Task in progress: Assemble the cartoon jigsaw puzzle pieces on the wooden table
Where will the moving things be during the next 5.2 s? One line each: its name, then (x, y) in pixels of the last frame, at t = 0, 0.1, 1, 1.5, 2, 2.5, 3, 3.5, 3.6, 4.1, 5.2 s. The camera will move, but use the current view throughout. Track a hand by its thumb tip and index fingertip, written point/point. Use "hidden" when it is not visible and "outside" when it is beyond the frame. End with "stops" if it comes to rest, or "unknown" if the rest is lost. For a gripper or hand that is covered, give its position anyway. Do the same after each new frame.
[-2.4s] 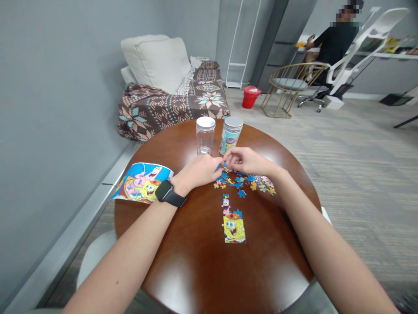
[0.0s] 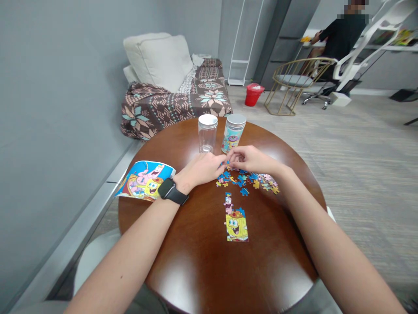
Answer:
left hand: (224, 166)/(221, 165) (225, 167)/(221, 164) (227, 167)/(226, 158) (226, 164)/(224, 160) (223, 161)/(223, 159) (225, 166)/(224, 159) (223, 166)/(221, 162) (221, 159)/(218, 161) (216, 157)/(213, 160) (203, 155)/(200, 160) (225, 170)/(224, 169)
right hand: (232, 166)/(228, 163) (232, 166)/(227, 162) (227, 162)/(225, 162) (229, 162)/(224, 157) (229, 164)/(224, 155) (232, 163)/(224, 156) (230, 164)/(225, 158) (231, 159)/(229, 160) (231, 160)/(229, 161) (246, 137)/(245, 154) (241, 157)/(237, 159)

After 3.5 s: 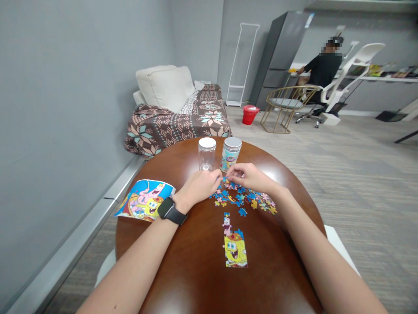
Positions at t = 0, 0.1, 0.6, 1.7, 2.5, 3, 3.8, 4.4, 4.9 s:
left hand: (220, 179)/(217, 180) (216, 176)/(213, 178) (203, 174)/(200, 179) (224, 189)/(223, 187) (224, 192)/(220, 189) (226, 191)/(217, 192) (223, 188)/(221, 188) (222, 187)/(217, 191) (221, 188)/(216, 190)
right hand: (230, 178)/(228, 179) (230, 179)/(228, 180) (243, 158)/(243, 173) (239, 176)/(236, 178) (234, 186)/(233, 185) (238, 183)/(227, 182) (231, 184)/(228, 185) (234, 167)/(236, 183) (244, 164)/(246, 176)

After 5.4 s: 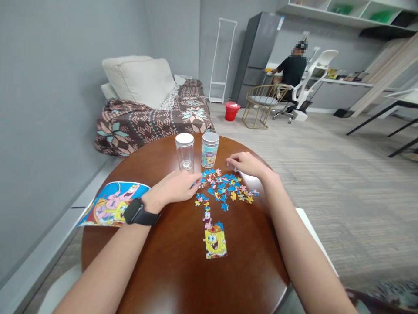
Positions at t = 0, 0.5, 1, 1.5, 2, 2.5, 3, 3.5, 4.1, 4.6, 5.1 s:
pink and yellow puzzle piece: (198, 202) (198, 202) (198, 202) (198, 202) (196, 194) (196, 194) (196, 194) (196, 194) (196, 194) (195, 200) (194, 203)
left hand: (198, 183)/(197, 187) (203, 186)/(192, 190) (200, 185)/(193, 187) (204, 193)/(193, 191) (202, 190)/(192, 191) (194, 181)/(191, 183) (188, 178)/(185, 178) (187, 176)/(186, 174) (191, 179)/(188, 179) (198, 201)/(193, 195) (189, 184)/(188, 181)
right hand: (229, 160)/(230, 168) (229, 161)/(231, 169) (228, 164)/(230, 171) (227, 166)/(229, 172) (227, 166)/(228, 172) (227, 168)/(228, 173) (229, 168)/(229, 172) (222, 167)/(220, 168) (218, 171)/(216, 172) stops

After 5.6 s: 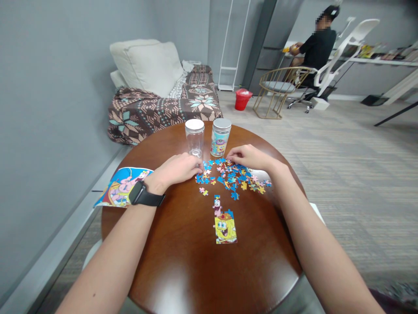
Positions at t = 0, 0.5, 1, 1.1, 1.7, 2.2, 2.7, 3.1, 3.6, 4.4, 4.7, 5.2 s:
left hand: (202, 171)/(201, 173) (205, 177)/(203, 180) (213, 174)/(218, 172) (214, 177)/(218, 176) (214, 174)/(221, 166) (210, 172)/(206, 176) (207, 177)/(202, 171) (208, 177)/(203, 170) (208, 176)/(200, 171) (203, 170)/(205, 169) (208, 175)/(204, 168) (210, 178)/(201, 169)
right hand: (231, 159)/(228, 162) (236, 159)/(235, 162) (239, 171)/(240, 169) (239, 172)/(239, 169) (239, 162)/(236, 164) (243, 159)/(243, 161) (246, 168)/(243, 164) (248, 164)/(241, 162) (235, 175)/(233, 162) (229, 167)/(223, 162) (226, 177)/(222, 164) (228, 177)/(223, 160)

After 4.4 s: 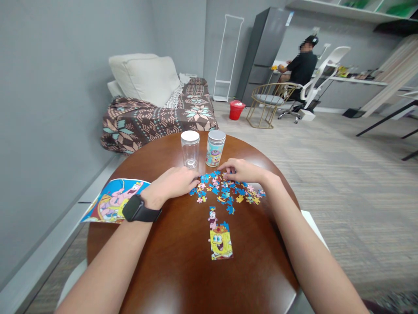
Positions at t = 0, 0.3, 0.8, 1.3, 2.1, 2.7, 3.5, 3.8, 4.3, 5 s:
pink and blue puzzle piece: hidden hidden hidden (214, 183) (214, 183) (215, 185) (218, 177) (219, 175) (219, 177) (220, 183)
left hand: (199, 181)/(201, 180) (204, 186)/(200, 178) (205, 189)/(197, 179) (205, 194)/(199, 180) (204, 186)/(197, 180) (201, 185)/(197, 180) stops
right hand: (225, 177)/(218, 172) (222, 188)/(218, 174) (224, 187)/(219, 170) (225, 194)/(230, 181) (234, 182)/(233, 181) (217, 188)/(214, 184) (219, 179)/(217, 180) (224, 176)/(217, 179) (225, 179)/(217, 182) (221, 187)/(221, 185)

